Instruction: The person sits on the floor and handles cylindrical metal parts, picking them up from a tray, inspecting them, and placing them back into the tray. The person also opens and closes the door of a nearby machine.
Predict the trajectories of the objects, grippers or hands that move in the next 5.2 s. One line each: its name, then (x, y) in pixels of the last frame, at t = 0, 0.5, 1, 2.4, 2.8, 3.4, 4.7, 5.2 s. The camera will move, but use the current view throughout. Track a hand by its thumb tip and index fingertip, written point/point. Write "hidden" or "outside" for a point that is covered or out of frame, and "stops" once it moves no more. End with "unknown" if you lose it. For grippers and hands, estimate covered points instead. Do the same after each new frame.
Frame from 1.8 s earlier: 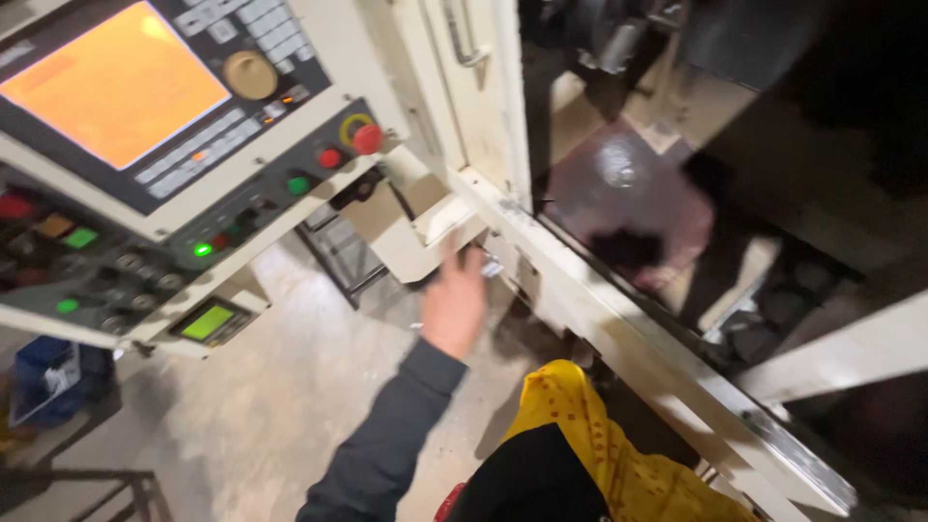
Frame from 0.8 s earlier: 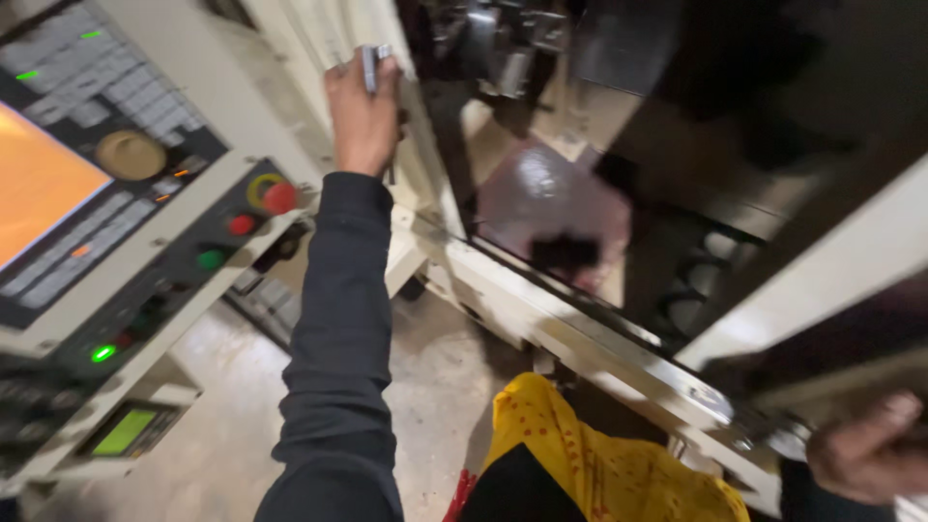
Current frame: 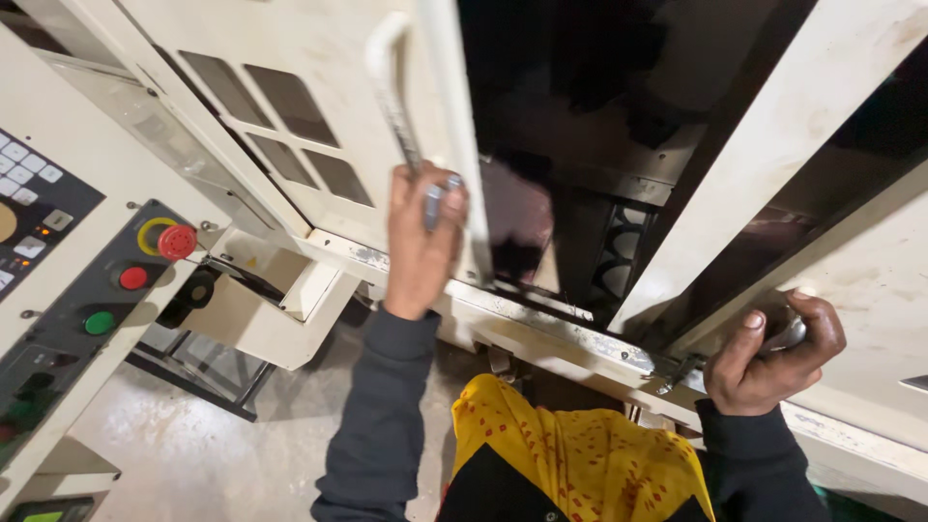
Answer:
cream sliding machine door with windows: (319, 123) (419, 151) (484, 167) (634, 274) stops
cylindrical steel shaft: (452, 184) (631, 277) (715, 298) (158, 406) (156, 403) (352, 356) (650, 457) outside
cylindrical steel shaft: (432, 206) (605, 281) (713, 313) hidden hidden (343, 363) (637, 455) (713, 512)
left hand: (460, 188)/(460, 193) (632, 298)/(640, 273) (754, 333)/(754, 301) (171, 402)/(148, 401) (165, 400)/(148, 400) (357, 354)/(361, 358) (652, 403)/(668, 409) (741, 479)/(764, 496)
right hand: (759, 317)/(797, 309) (737, 307)/(772, 294) (709, 291)/(745, 269) unknown

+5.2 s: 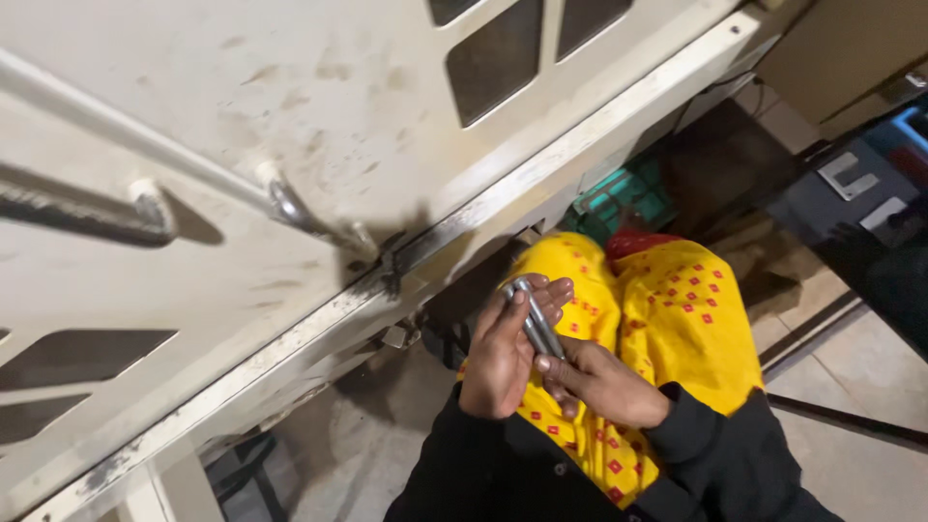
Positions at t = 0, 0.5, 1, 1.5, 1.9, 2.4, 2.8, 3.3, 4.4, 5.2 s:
cylindrical steel shaft: (544, 323) (580, 305) (671, 368) (678, 341) (680, 341) (674, 341) (666, 342) (660, 343) (649, 347) (648, 351)
cylindrical steel shaft: (531, 328) (565, 309) (654, 365) (651, 337) (650, 335) (650, 338) (648, 343) (644, 345) stops
left hand: (513, 294)/(538, 281) (576, 315)/(606, 309) (664, 368)/(687, 366) (647, 366)/(662, 354) (641, 359)/(659, 353) (641, 372)/(648, 346) (644, 375)/(649, 344) (643, 375)/(640, 342) (632, 373)/(629, 343) (635, 377)/(630, 345)
right hand: (543, 353)/(542, 359) (588, 348)/(580, 360) (687, 331)/(663, 288) (703, 357)/(697, 279) (694, 359)/(702, 279) (698, 352)/(719, 277) (694, 350)/(712, 280) (685, 341)/(708, 298) (670, 351)/(695, 303) (673, 346)/(690, 306)

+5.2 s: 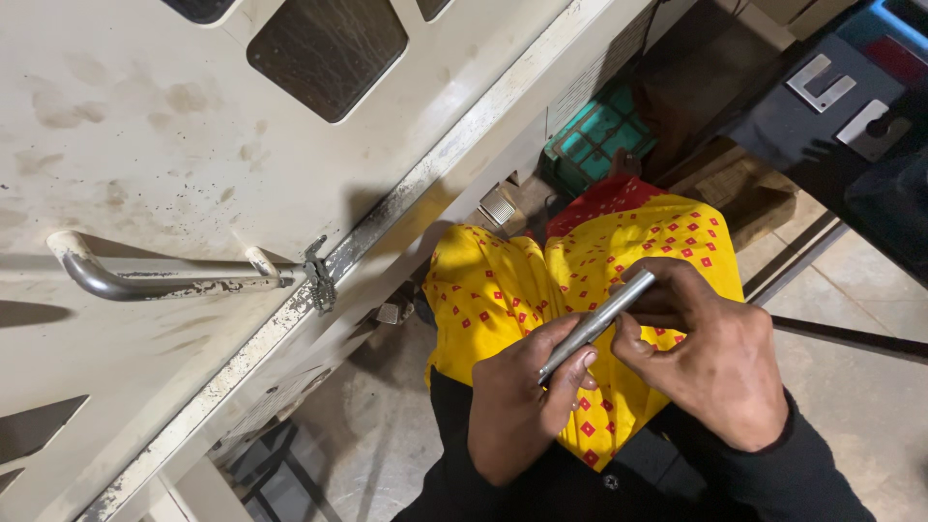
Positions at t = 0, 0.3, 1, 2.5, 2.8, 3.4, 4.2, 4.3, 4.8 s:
cylindrical steel shaft: (602, 325) (600, 322) (608, 322) (602, 317) (602, 316) (589, 335) (616, 312) (617, 305) (608, 296)
cylindrical steel shaft: (593, 325) (579, 321) (584, 327) (571, 319) (574, 320) (579, 335) (587, 315) (593, 302) (592, 298)
left hand: (589, 357)/(582, 321) (575, 353)/(578, 321) (581, 360)/(575, 322) (568, 349)/(571, 320) (571, 350)/(574, 319) (584, 354)/(574, 319) (568, 337)/(574, 315) (563, 334)/(570, 320) (562, 326)/(559, 281)
right hand: (629, 314)/(644, 268) (647, 302)/(644, 271) (635, 322)/(634, 273) (629, 337)/(631, 263) (623, 328)/(630, 257) (614, 331)/(618, 283) (588, 314)/(563, 313) (598, 315)/(566, 317) (598, 299)/(581, 298)

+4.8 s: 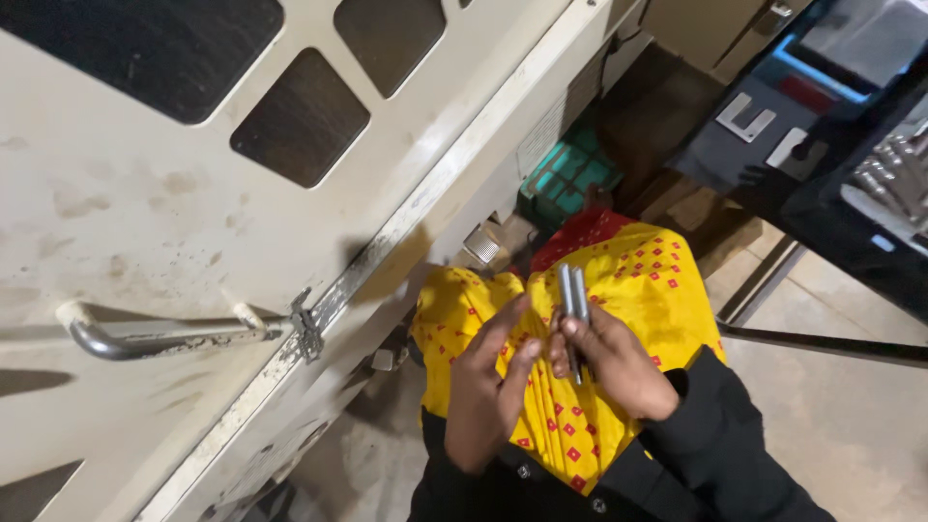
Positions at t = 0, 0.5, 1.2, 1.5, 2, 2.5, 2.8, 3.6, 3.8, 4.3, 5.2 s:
cylindrical steel shaft: (583, 316) (586, 366) (564, 332) (710, 259) (775, 144) (748, 147) (746, 164) outside outside outside outside
cylindrical steel shaft: (568, 319) (569, 367) (543, 325) (438, 217) (449, 160) (444, 154) (454, 155) (468, 178) (469, 175) (471, 172) (466, 178)
left hand: (538, 346)/(532, 305) (571, 376)/(574, 348) (546, 321)/(554, 302) (446, 209)/(457, 191) (461, 164)/(466, 145) (452, 162)/(458, 144) (465, 156)/(470, 143) (477, 176)/(484, 153) (475, 176)/(481, 153) (476, 173)/(483, 153) (470, 184)/(477, 159)
right hand: (574, 320)/(559, 320) (572, 374)/(551, 350) (571, 359)/(567, 346) (704, 282)/(710, 255) (755, 182)/(765, 149) (736, 163)/(753, 150) (739, 173)/(753, 163) outside outside outside outside

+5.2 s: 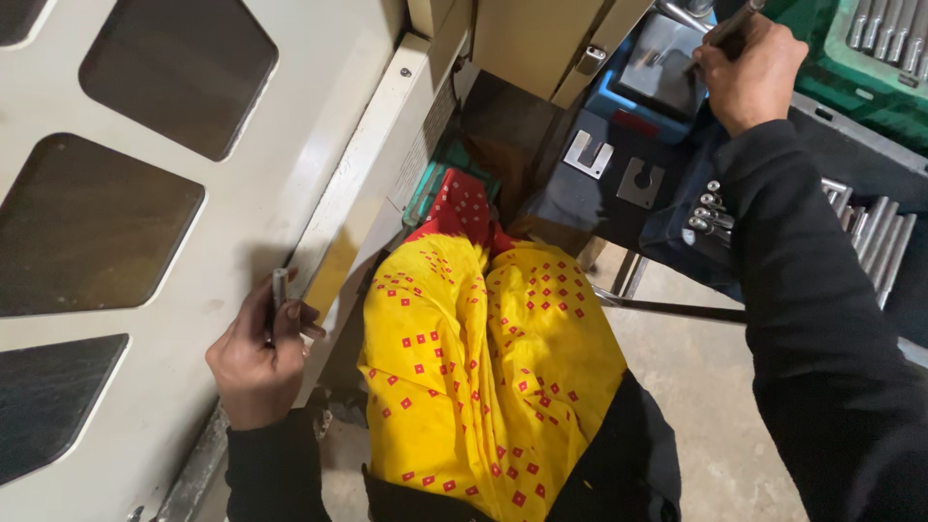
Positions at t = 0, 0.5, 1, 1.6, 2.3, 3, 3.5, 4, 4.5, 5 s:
cylindrical steel shaft: (725, 32) (719, 45) (740, 24) (684, 136) (761, 85) (723, 65) (729, 42) (736, 23) (737, 21) (750, 29)
cylindrical steel shaft: (280, 300) (277, 301) (291, 305) (512, 270) (499, 338) (490, 365) (486, 368) (486, 370) (483, 369) (481, 363)
left hand: (287, 305)/(288, 274) (285, 304)/(289, 269) (295, 306)/(292, 278) (460, 256)/(492, 228) (475, 299)/(494, 280) (467, 328)/(485, 314) (464, 331)/(481, 317) (465, 334)/(484, 318) (463, 333)/(482, 318) (454, 330)/(475, 314)
right hand: (706, 51)/(715, 46) (710, 55)/(714, 52) (713, 43)/(744, 15) (668, 185)/(672, 174) (721, 114)/(724, 102) (688, 93)/(699, 81) (692, 68)/(701, 64) (696, 55)/(706, 49) (697, 54)/(707, 46) (713, 51)/(717, 50)

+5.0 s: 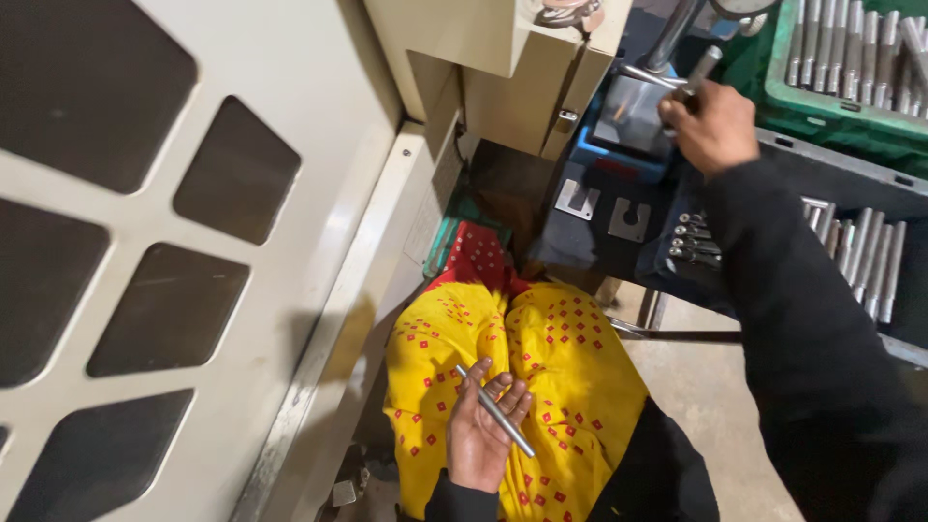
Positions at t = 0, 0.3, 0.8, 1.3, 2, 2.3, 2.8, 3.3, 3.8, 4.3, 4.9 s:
cylindrical steel shaft: (693, 84) (607, 263) (515, 382) (597, 409) (783, 267) (776, 263) (791, 274) (495, 416) (483, 439) (489, 438) (503, 449)
cylindrical steel shaft: (496, 412) (494, 409) (505, 389) (589, 387) (805, 272) (795, 269) (806, 277) (520, 408) (513, 418) (522, 429) (512, 432)
metal snap gauge with rounded slot: (628, 219) (628, 219) (628, 219) (628, 219) (602, 237) (594, 242) (531, 300) (470, 419) (480, 451) (473, 455) (487, 457)
left hand: (467, 381)/(486, 364) (468, 382)/(489, 360) (499, 372)/(521, 352) (562, 341)/(599, 340) (587, 265)/(587, 239) (583, 246)/(569, 245) (522, 295)/(519, 288) (457, 397)/(478, 393) (466, 412)/(487, 413) (459, 415)/(479, 414) (467, 410)/(486, 410)
right hand: (664, 106)/(670, 104) (599, 283)/(597, 271) (520, 419)/(528, 388) (607, 410)/(594, 385) (788, 260)/(768, 270) (785, 250)/(765, 263) (820, 248)/(794, 261) (526, 432)/(516, 418) (503, 446)/(501, 431) (512, 450)/(510, 448) (504, 473)/(518, 449)

